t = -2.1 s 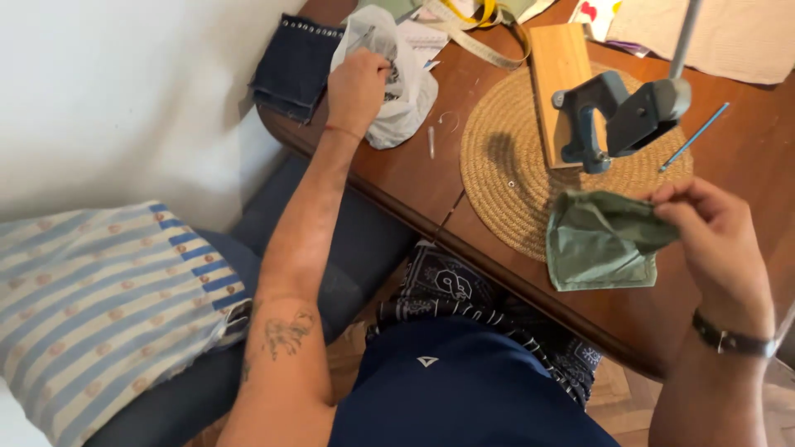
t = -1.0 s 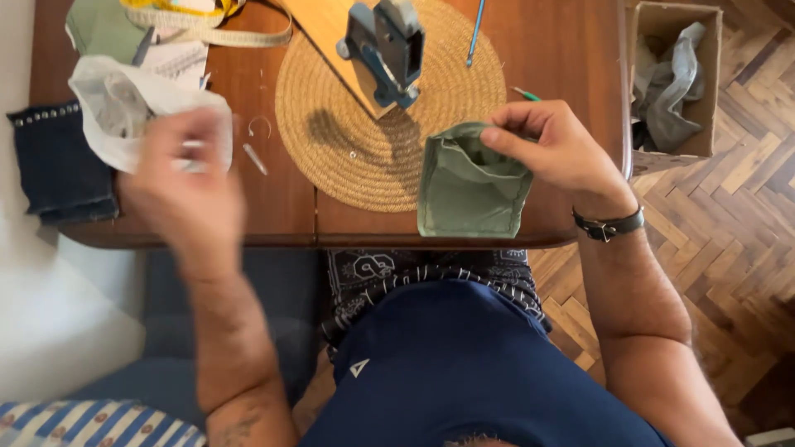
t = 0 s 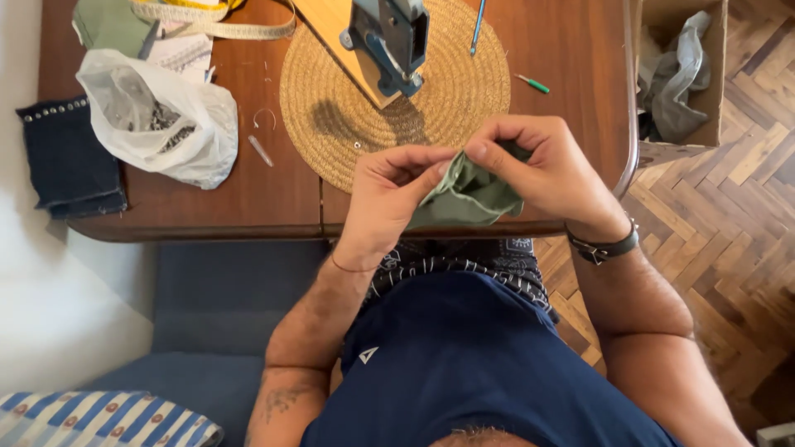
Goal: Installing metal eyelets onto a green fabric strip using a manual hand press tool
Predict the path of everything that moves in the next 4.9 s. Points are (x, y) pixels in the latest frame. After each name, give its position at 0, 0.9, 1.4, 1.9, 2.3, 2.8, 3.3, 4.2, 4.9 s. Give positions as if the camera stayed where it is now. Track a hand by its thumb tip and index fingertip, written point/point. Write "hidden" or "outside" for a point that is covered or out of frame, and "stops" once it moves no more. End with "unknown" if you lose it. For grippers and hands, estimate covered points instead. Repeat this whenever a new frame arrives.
green fabric pouch: (472, 190) (454, 214) (457, 216) (458, 210) (464, 205) (468, 203) (456, 205) (459, 202) (445, 132)
left hand: (462, 167)/(461, 150) (452, 179)/(448, 165) (452, 181)/(449, 168) (445, 158)/(447, 165) (450, 171)/(448, 149) (440, 152)/(447, 157) (437, 156)/(440, 151) (424, 150)/(428, 139) (403, 83)/(398, 70)
right hand: (464, 147)/(464, 167) (454, 154)/(454, 161) (453, 179)/(458, 174) (450, 181)/(459, 171) (461, 172)/(463, 164) (453, 174)/(454, 165) (446, 167)/(448, 165) (433, 138)/(433, 147) (408, 66)/(409, 71)

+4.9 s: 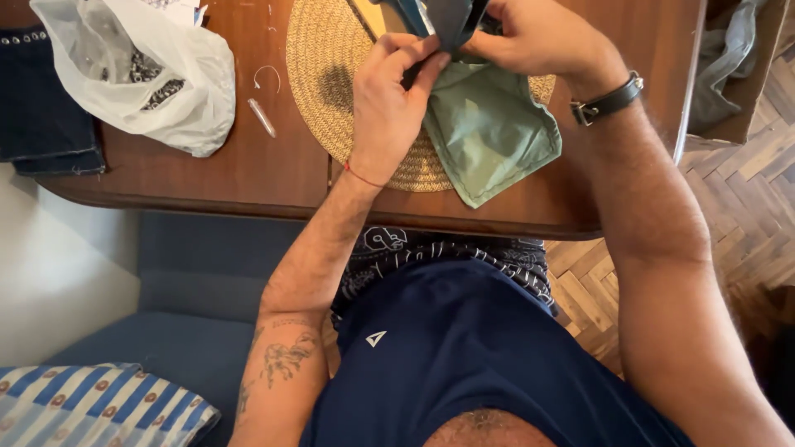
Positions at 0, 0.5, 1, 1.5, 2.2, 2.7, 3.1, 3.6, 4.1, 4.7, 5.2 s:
green fabric pouch: (489, 128) (487, 130) (493, 123) (496, 131) (491, 128) (491, 128) (491, 128) (491, 152) (522, 269) (531, 286) (511, 298)
manual hand press with lever: (445, 19) (445, 19) (444, 24) (442, 36) (453, 6) outside outside (431, 26) stops
left hand: (443, 57)/(439, 39) (446, 64)/(435, 39) (453, 61)/(433, 51) (458, 71)/(435, 54) outside outside outside (428, 94)/(427, 83) (495, 199)/(499, 174) (474, 212)/(477, 230) (495, 212)/(507, 190)
right hand: (452, 35)/(450, 40) (450, 40)/(452, 18) unknown

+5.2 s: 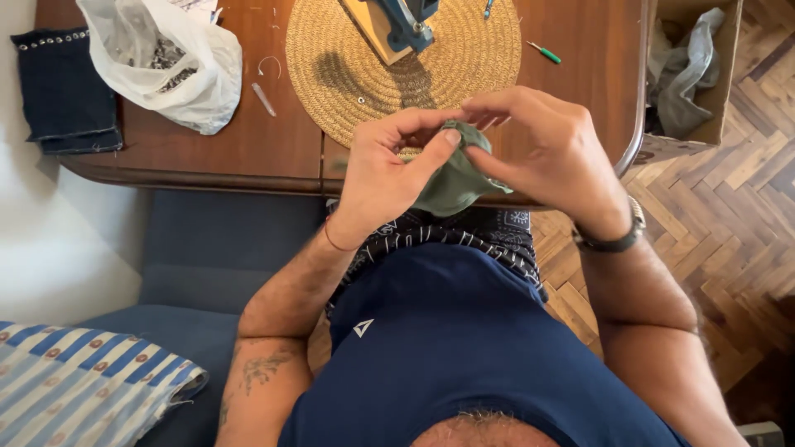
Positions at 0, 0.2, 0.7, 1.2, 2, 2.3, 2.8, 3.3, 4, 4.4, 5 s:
green fabric pouch: (457, 174) (461, 175) (466, 189) (457, 185) (427, 185) (417, 185) (433, 156) (443, 144) (450, 151) (441, 163) (438, 175)
small metal eyelet: hidden hidden hidden hidden hidden hidden hidden hidden hidden (396, 110) (411, 130)
left hand: (454, 136)/(463, 116) (452, 150)/(452, 118) (450, 146)/(434, 119) (442, 148)/(409, 118) (416, 156)/(388, 126) (211, 81)/(222, 78) (163, 52)/(172, 67) (165, 51)/(165, 59) (132, 24)/(124, 11) (392, 114)/(364, 93) (406, 133)/(387, 132)
right hand: (464, 149)/(466, 104) (467, 141)/(463, 125) (462, 162)/(457, 128) (460, 139)/(466, 150) (437, 138)/(428, 138) (441, 116)/(431, 133) (458, 103)/(452, 108) (446, 102)/(444, 120) (447, 109)/(446, 123) (429, 129)/(430, 142) (425, 129)/(431, 128)

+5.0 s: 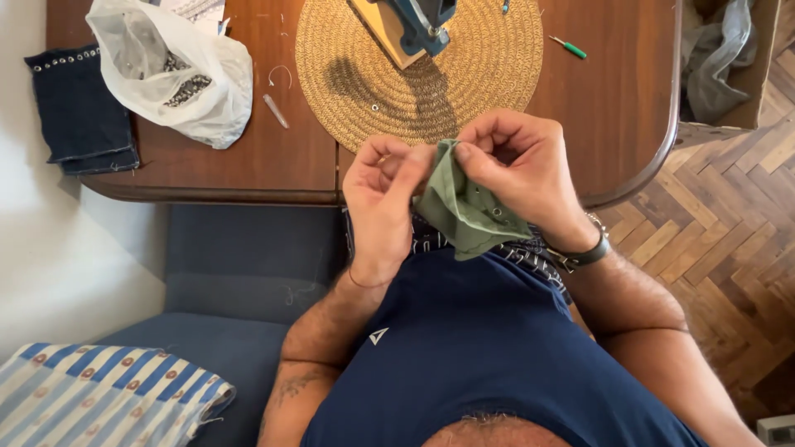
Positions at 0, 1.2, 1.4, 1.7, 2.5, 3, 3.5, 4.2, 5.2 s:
green fabric pouch: (467, 205) (455, 200) (463, 199) (462, 199) (465, 199) (454, 180) (460, 180) (442, 111) (440, 116)
left hand: (428, 152)/(408, 150) (434, 153)/(407, 137) (455, 169)/(409, 137) (442, 160)/(406, 141) (450, 157)/(416, 154) (451, 139)/(417, 134) (451, 134)/(432, 115) (422, 31)/(420, 28) (435, 43)/(424, 20)
right hand: (448, 148)/(454, 146) (452, 156)/(455, 156) (449, 151)/(456, 146) (456, 152)/(464, 151) (463, 149)/(470, 149) (461, 137)/(466, 141) (466, 131)/(462, 134) (443, 23)/(447, 26) (437, 29)/(437, 15)

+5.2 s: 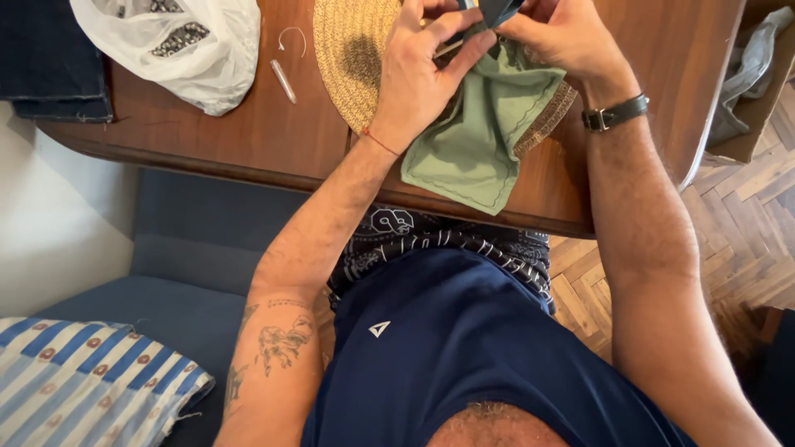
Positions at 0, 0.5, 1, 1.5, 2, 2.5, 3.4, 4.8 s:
green fabric pouch: (482, 130) (490, 132) (484, 140) (493, 145) (493, 145) (493, 145) (541, 204) (529, 205)
manual hand press with lever: (492, 11) (509, 6) outside hidden outside outside outside outside
left hand: (486, 40)/(478, 10) (496, 40)/(480, 19) (497, 39)/(479, 23) outside outside outside (511, 148)/(514, 138) (494, 145)/(493, 173)

